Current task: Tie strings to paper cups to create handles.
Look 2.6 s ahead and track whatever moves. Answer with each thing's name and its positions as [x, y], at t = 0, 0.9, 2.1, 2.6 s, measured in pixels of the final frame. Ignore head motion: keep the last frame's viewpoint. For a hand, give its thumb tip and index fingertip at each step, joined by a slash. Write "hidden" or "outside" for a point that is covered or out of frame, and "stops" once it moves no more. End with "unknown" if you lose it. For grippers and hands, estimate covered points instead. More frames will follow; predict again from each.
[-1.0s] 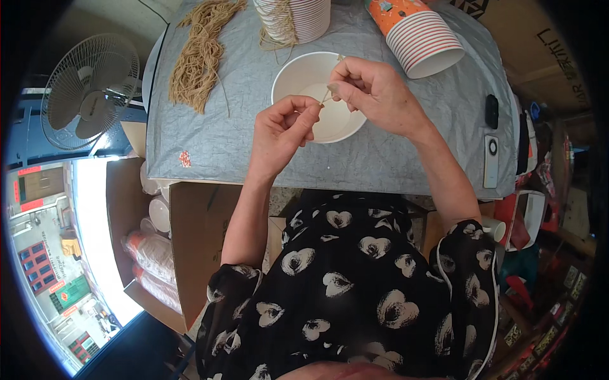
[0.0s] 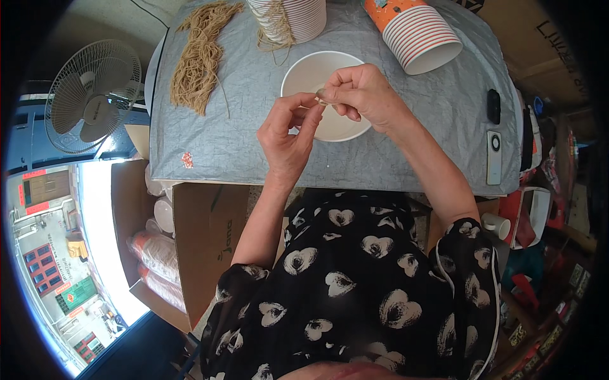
left hand: [319, 108]/[314, 102] [318, 106]/[317, 104] [330, 112]/[329, 104] [328, 113]/[326, 106]
right hand: [321, 94]/[327, 100] [329, 116]/[331, 104] [338, 105]/[336, 106] [337, 102]/[330, 103]

